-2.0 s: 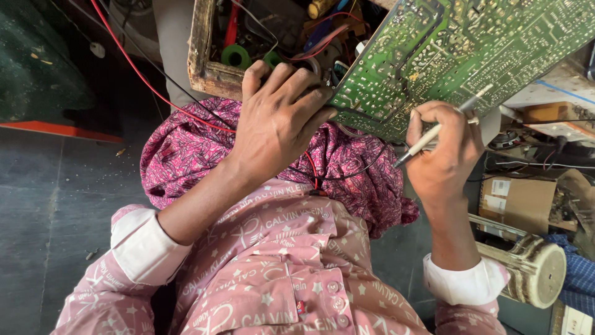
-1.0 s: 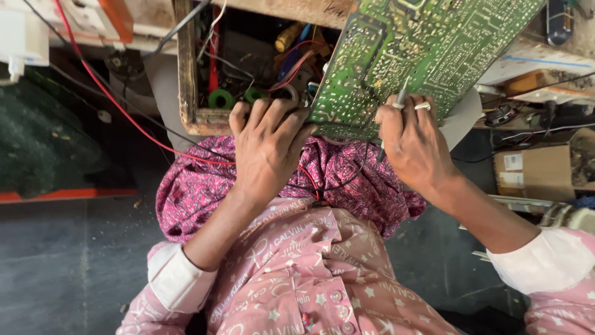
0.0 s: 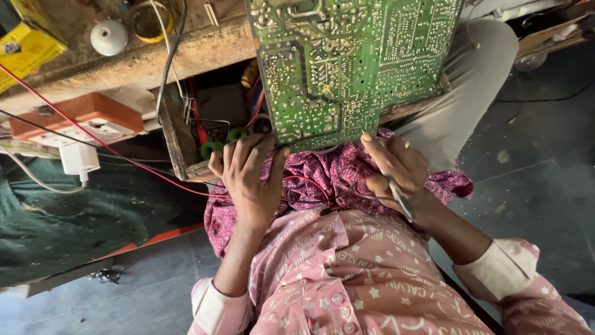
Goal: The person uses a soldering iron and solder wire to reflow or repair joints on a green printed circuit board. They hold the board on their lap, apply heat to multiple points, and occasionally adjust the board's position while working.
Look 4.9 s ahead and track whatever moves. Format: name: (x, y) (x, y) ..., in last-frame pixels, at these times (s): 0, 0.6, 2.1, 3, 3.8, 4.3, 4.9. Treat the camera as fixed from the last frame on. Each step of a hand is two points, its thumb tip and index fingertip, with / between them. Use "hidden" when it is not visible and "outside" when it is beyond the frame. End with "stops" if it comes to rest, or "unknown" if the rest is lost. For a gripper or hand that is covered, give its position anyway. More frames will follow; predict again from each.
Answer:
green circuit board: (355, 51) (364, 52) (388, 42) (399, 48) (397, 62) (391, 65) (390, 67)
soldering iron: (393, 188) (402, 140) (453, 109) (452, 104) (449, 110) stops
left hand: (286, 149)/(274, 139) (300, 146)/(286, 135) (320, 141)/(293, 98) (338, 144)/(310, 94) stops
right hand: (366, 160)/(367, 134) (375, 122)/(382, 107) (413, 103)/(415, 96) (415, 105)/(417, 97) (411, 109)/(415, 101) (406, 109)/(407, 108) (410, 109)/(414, 109)

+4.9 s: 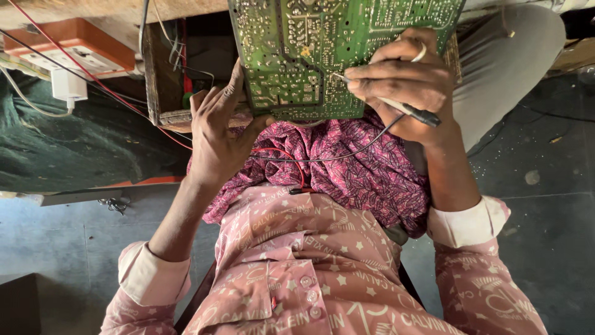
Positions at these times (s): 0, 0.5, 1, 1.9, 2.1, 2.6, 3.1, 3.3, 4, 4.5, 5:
green circuit board: (339, 39) (339, 38) (337, 43) (338, 55) (338, 54) (338, 51) (336, 57) (337, 53) (338, 51) (338, 50) (338, 44)

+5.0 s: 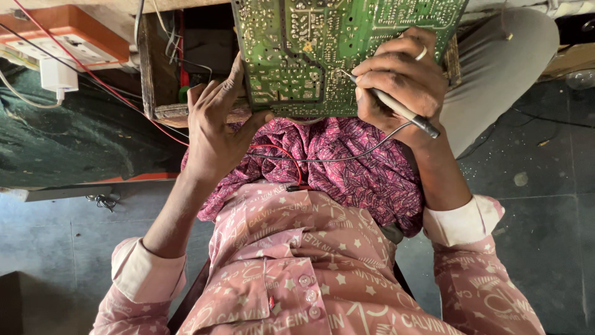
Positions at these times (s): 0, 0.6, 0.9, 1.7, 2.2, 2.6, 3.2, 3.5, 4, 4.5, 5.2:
green circuit board: (343, 39) (343, 34) (343, 35) (342, 10) (342, 10) (342, 10) (342, 10) (342, 10) (342, 10) (301, 20) outside
soldering iron: (390, 103) (388, 102) (390, 102) (387, 105) (385, 107) (389, 112) (424, 124) (358, 178) (365, 153) stops
left hand: (275, 117)/(238, 52) (276, 116)/(237, 49) (275, 116)/(238, 50) (318, 94)/(326, 73) (328, 77)/(333, 65) (321, 77)/(325, 65) (281, 113)/(283, 99) (278, 153)/(267, 148) (318, 127)/(337, 117) (197, 80)/(240, 113) (168, 52)/(217, 90)
right hand: (353, 84)/(359, 81) (349, 84)/(358, 81) (352, 82)/(358, 79) (349, 84)/(352, 83) (351, 88)/(355, 82) (357, 92)/(363, 86) (389, 114)/(400, 95) (368, 184)/(341, 156) (433, 62)/(444, 49) (457, 53)/(462, 49) (339, 92)/(347, 67)

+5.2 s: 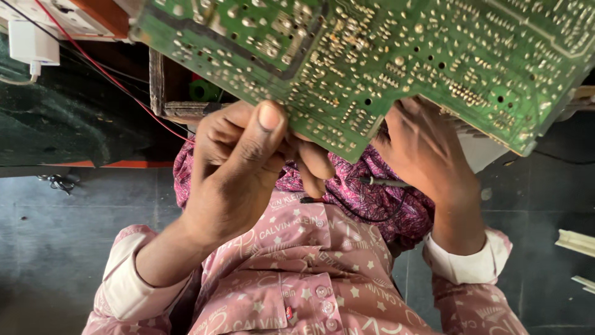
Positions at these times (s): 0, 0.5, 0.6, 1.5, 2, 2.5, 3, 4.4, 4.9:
green circuit board: (381, 47) (397, 16) (405, 15) (402, 19) (398, 29) (397, 38) (382, 37) outside (390, 5)
purple and white toothbrush: hidden hidden (507, 108) (373, 124) (403, 113) (346, 135) (509, 130) hidden hidden
left hand: (261, 112)/(300, 152) (299, 138)/(326, 165) (306, 136)/(329, 161) (309, 136)/(324, 149) (309, 143)/(318, 152) (310, 146)/(322, 149) (302, 134)/(317, 145) (244, 82)/(291, 122) (290, 112)/(330, 137)
right hand: (373, 127)/(386, 105) (478, 103)/(496, 87) (514, 119)/(527, 110) (394, 155)/(396, 155) (409, 163)/(408, 158) (379, 164)/(374, 169) (513, 139)/(522, 141) (417, 93)/(435, 62) (407, 71)/(410, 28)

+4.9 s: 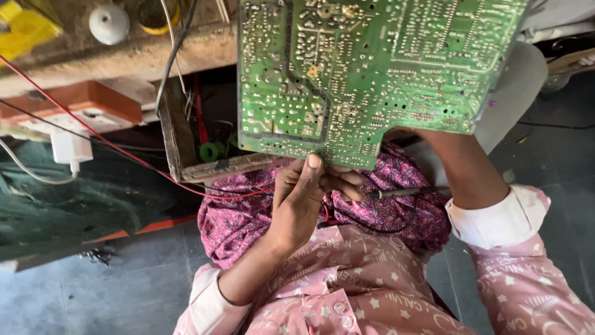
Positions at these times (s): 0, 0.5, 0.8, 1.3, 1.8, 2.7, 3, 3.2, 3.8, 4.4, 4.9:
green circuit board: (372, 63) (377, 70) (382, 87) (390, 92) (390, 92) (390, 92) (390, 92) (390, 92) (390, 92) (391, 82) (390, 81)
purple and white toothbrush: hidden hidden (524, 125) (524, 125) (431, 169) (235, 150) (236, 139) (244, 141) stops
orange-handled blade: hidden hidden (498, 165) (412, 181) (377, 205) (272, 233) (305, 213) (328, 200) (402, 155) (406, 143) (401, 147)
left hand: (310, 157)/(347, 169) (324, 162)/(359, 169) (356, 162)/(379, 167) (387, 179)/(389, 171) (356, 188)/(358, 184) (249, 203)/(255, 210) (232, 202)/(231, 203) (255, 201)/(256, 201) (306, 161)/(298, 141) (319, 170)/(303, 141) (320, 171)/(306, 143)
right hand: (398, 96)/(391, 61) (450, 129)/(453, 101) (499, 187)/(500, 157) (417, 200)/(415, 170) (432, 170)/(431, 160) (258, 175)/(252, 156) (234, 191)/(218, 165) (281, 221)/(266, 200) (403, 155)/(403, 131) (401, 138)/(413, 131) (393, 135)/(401, 126)

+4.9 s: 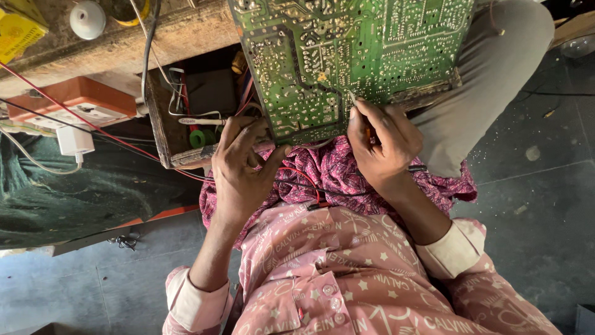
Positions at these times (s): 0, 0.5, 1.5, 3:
orange-handled blade: (364, 119) (367, 119) (362, 108) (346, 110)

